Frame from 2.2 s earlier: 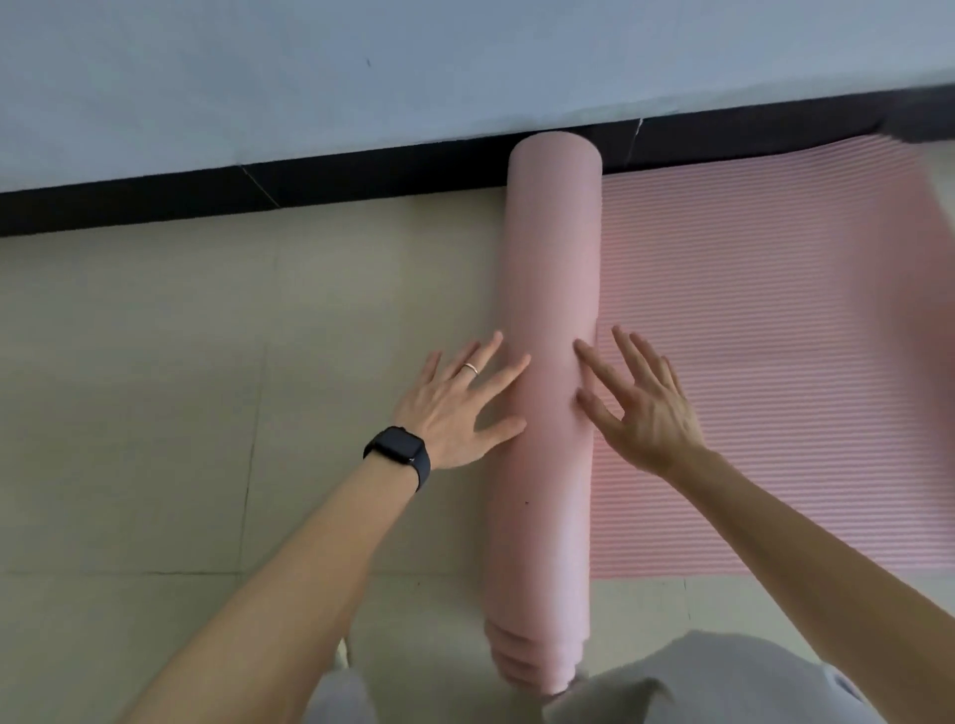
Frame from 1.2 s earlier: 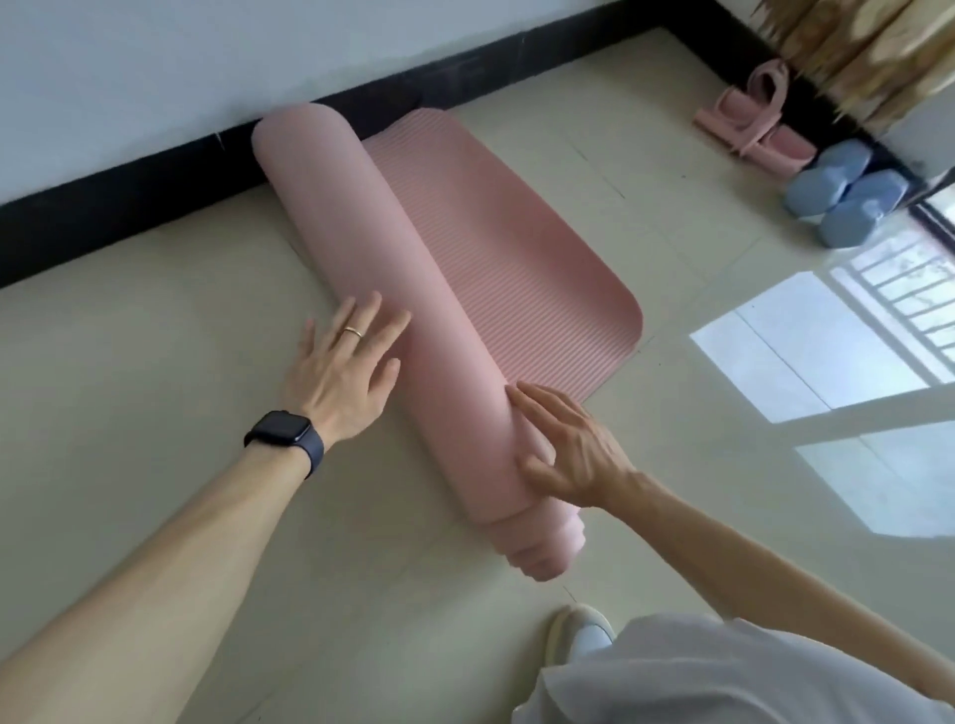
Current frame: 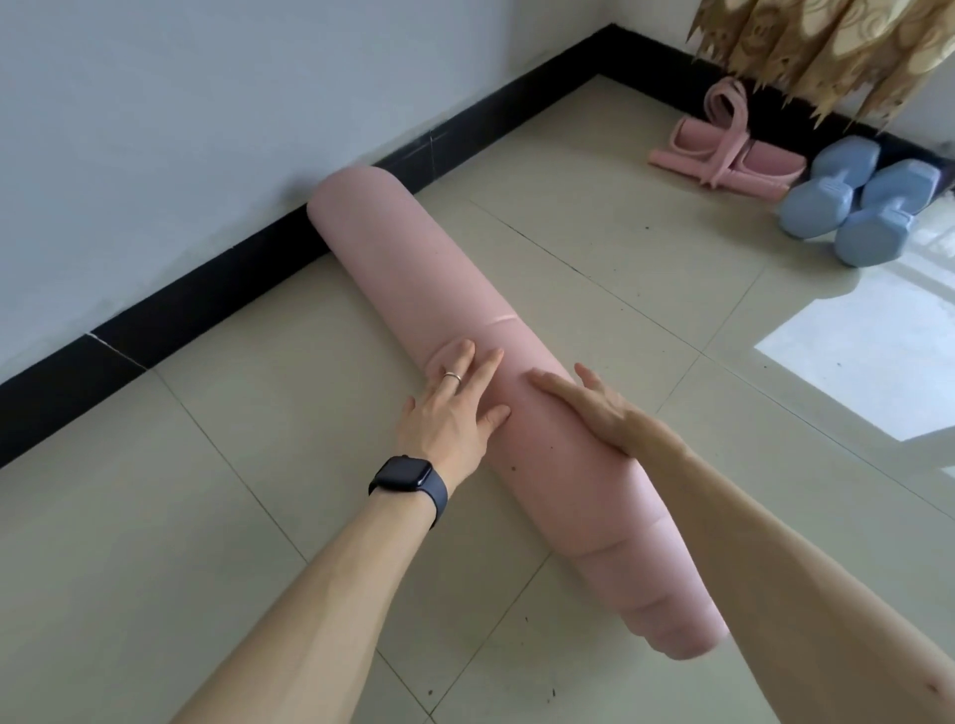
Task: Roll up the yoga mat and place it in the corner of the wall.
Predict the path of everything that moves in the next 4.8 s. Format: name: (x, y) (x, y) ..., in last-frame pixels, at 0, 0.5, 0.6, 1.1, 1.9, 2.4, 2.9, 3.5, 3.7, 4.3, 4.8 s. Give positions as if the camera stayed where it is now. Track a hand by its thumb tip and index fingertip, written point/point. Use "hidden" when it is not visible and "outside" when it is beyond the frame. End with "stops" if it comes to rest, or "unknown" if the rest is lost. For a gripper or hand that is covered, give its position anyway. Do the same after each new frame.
pink yoga mat: (507, 400) (493, 415) (482, 423) (218, 459) hidden hidden hidden hidden hidden hidden hidden
left hand: (502, 402)/(492, 346) (469, 431)/(462, 368) (458, 444)/(448, 385) (183, 421)/(54, 369) unknown
right hand: (533, 375)/(578, 366) (495, 431)/(548, 388) (477, 449)/(535, 391) (292, 624)/(390, 446) unknown

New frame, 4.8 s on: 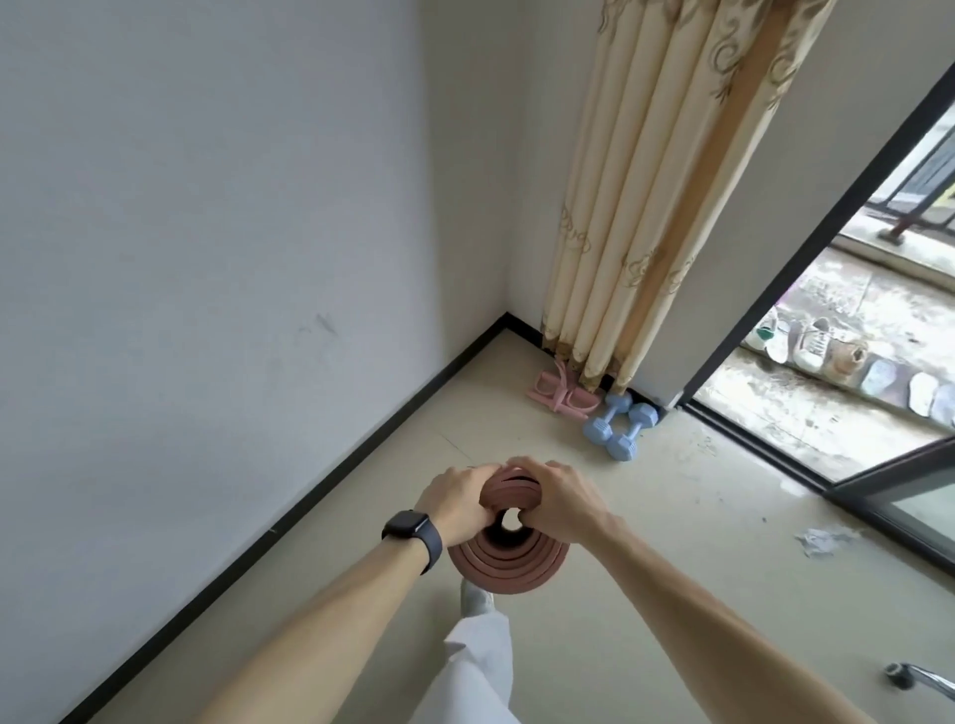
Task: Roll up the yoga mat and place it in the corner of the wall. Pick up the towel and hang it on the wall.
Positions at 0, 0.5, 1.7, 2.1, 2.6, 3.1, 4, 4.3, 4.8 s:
pink yoga mat: (509, 540) (553, 350) (515, 239) (517, 238) (522, 239) (550, 188) hidden hidden hidden
left hand: (497, 508)/(510, 478) (542, 332)/(524, 324) (511, 241)/(489, 237) (510, 233)/(491, 232) (508, 248)/(502, 239) (511, 190)/(500, 180) unknown
right hand: (523, 513)/(504, 459) (570, 343)/(575, 319) (519, 241)/(530, 236) (521, 239)/(539, 233) (534, 235)/(532, 229) (564, 179)/(554, 179) outside unknown

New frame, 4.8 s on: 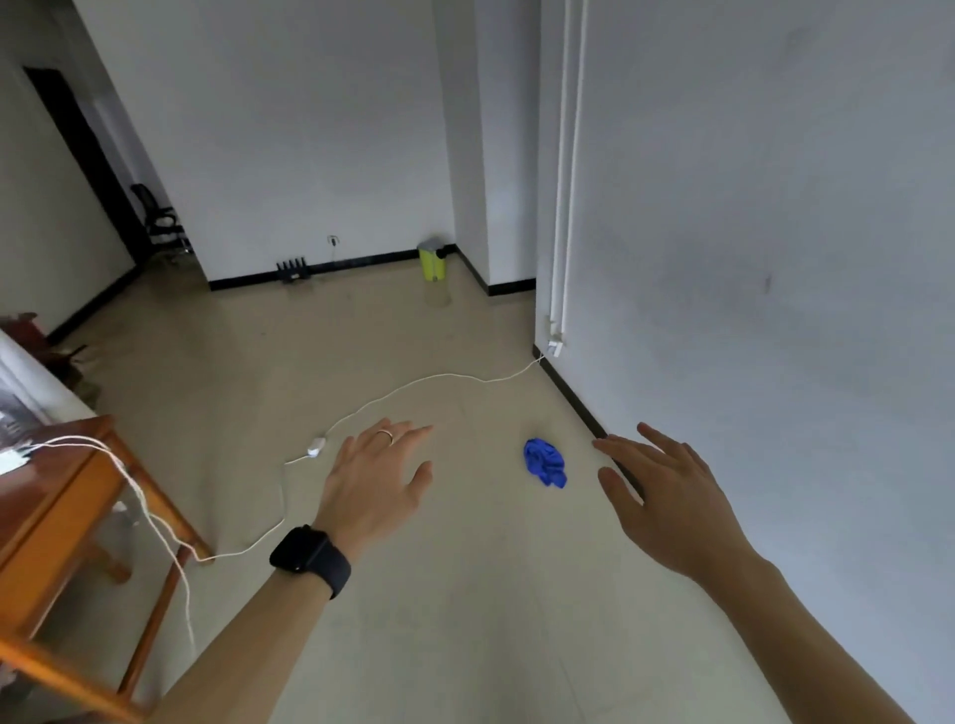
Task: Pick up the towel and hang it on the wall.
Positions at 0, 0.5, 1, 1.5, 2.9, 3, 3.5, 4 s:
blue towel: (545, 461) (545, 461) (545, 461) (545, 461) (531, 432) (531, 417) (529, 322) (550, 281)
left hand: (426, 460)/(429, 423) (405, 365)/(410, 350) (457, 334)/(462, 330) (486, 349)/(491, 353) (500, 432)/(501, 435) (504, 417)/(505, 420) (540, 311)/(544, 315) (590, 217)/(589, 216)
right hand: (609, 470)/(596, 444) (514, 358)/(512, 350) (515, 348)/(519, 346) (522, 357)/(526, 361) (524, 443)/(526, 444) (527, 426)/(529, 428) (537, 320)/(541, 317) (543, 303)/(540, 301)

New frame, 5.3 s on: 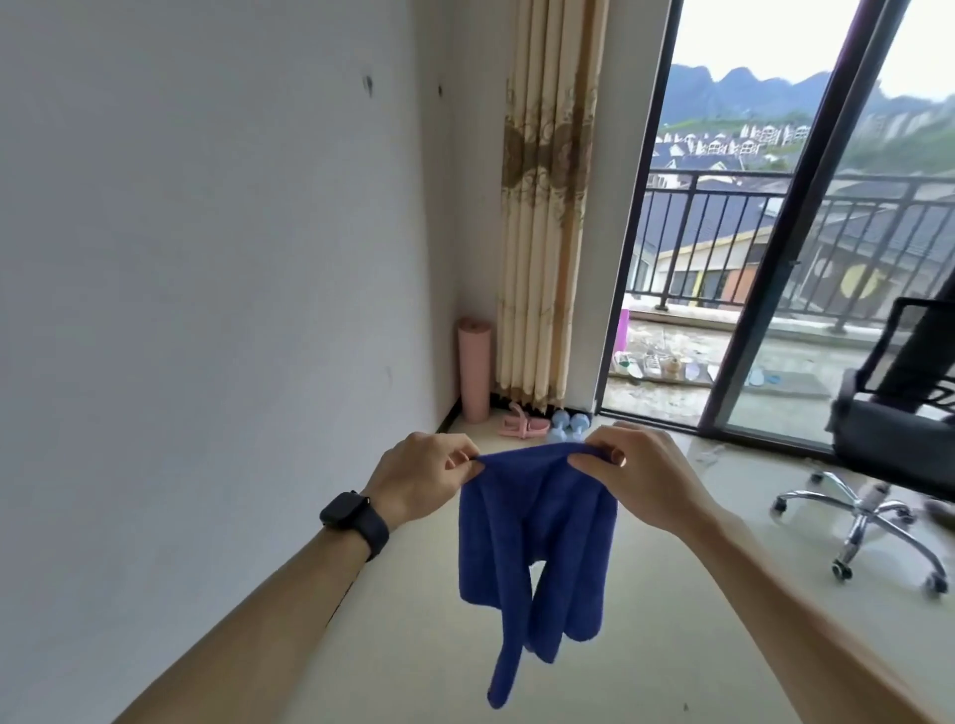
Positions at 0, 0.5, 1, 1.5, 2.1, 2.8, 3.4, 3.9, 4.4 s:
blue towel: (537, 545) (643, 384) (655, 315) (586, 266) (510, 233) (429, 197) (399, 167) (385, 167) (392, 185)
left hand: (482, 463)/(480, 463) (541, 344)/(537, 329) (554, 291)/(550, 287) (526, 254)/(521, 252) (469, 206)/(461, 205) (414, 142)/(411, 147) (386, 97)/(384, 96) (364, 88)/(366, 86) (383, 132)/(376, 120)
right hand: (578, 459)/(587, 469) (649, 330)/(647, 335) (644, 281)/(643, 285) (582, 242)/(580, 244) (494, 199)/(492, 201) (422, 141)/(422, 144) (402, 102)/(398, 97) (381, 98)/(376, 94) (390, 124)/(379, 111)

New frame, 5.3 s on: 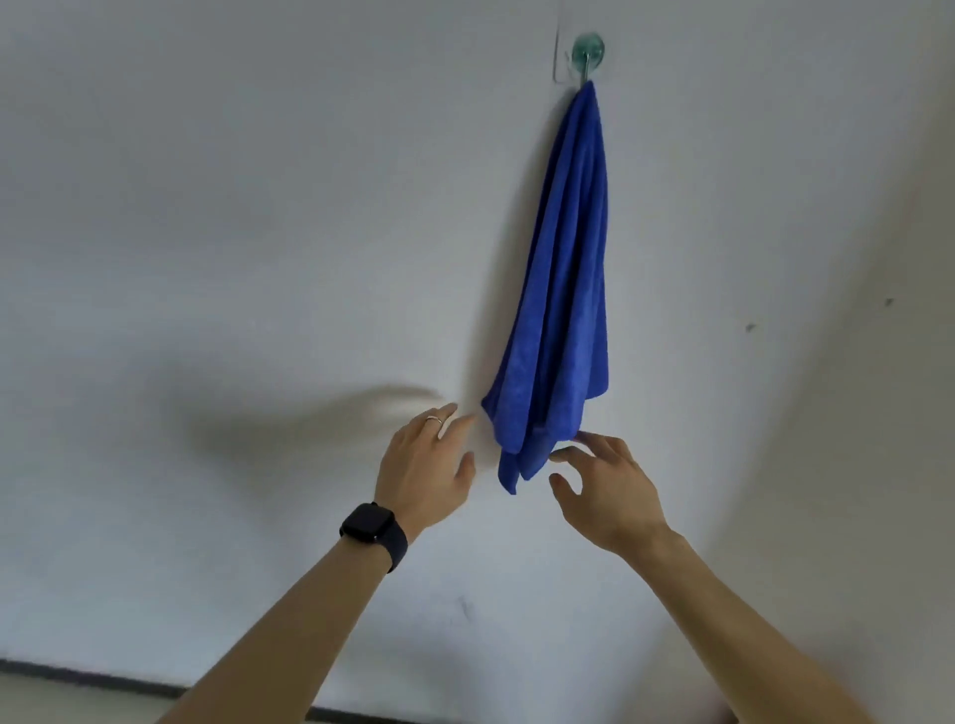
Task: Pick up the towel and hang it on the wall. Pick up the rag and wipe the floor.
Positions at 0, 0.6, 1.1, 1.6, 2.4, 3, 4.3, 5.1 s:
left hand: (467, 454)/(469, 416) outside unknown
right hand: (556, 472)/(551, 448) outside unknown

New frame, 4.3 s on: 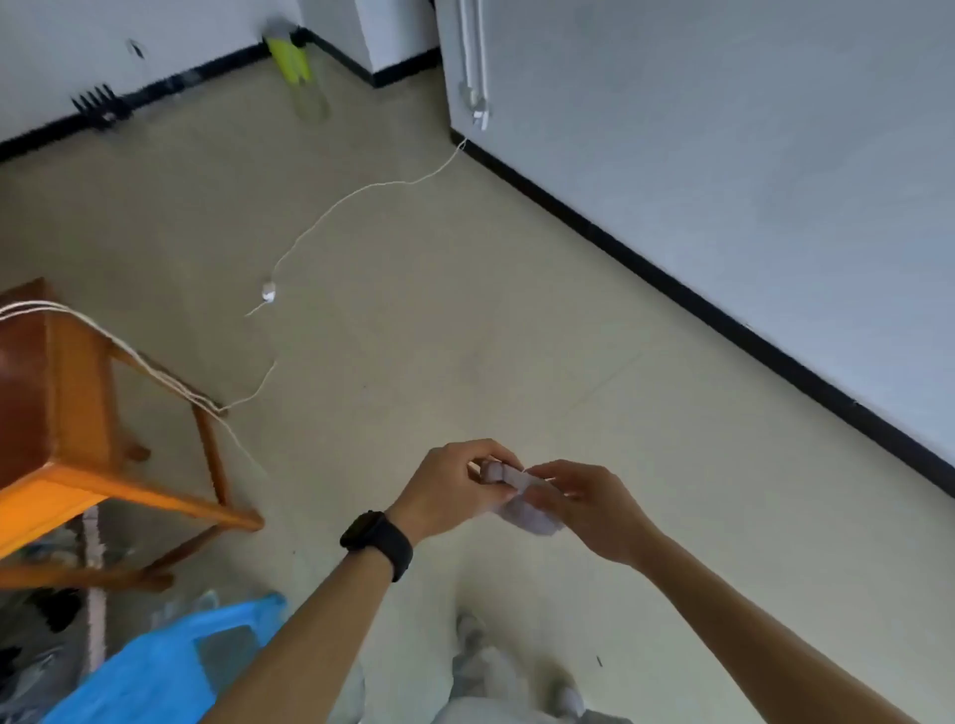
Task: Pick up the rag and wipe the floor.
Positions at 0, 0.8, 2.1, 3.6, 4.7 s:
small pale pink rag: (521, 497) (681, 237) (752, 432) (887, 555) (874, 452)
left hand: (513, 490)/(521, 474) (675, 222)/(686, 219) (758, 373)/(776, 378) (778, 473)/(803, 466) (772, 469)/(799, 467)
right hand: (529, 488)/(522, 482) (689, 231)/(689, 226) (750, 430)/(754, 433) (868, 542)/(890, 559) (856, 450)/(875, 452)

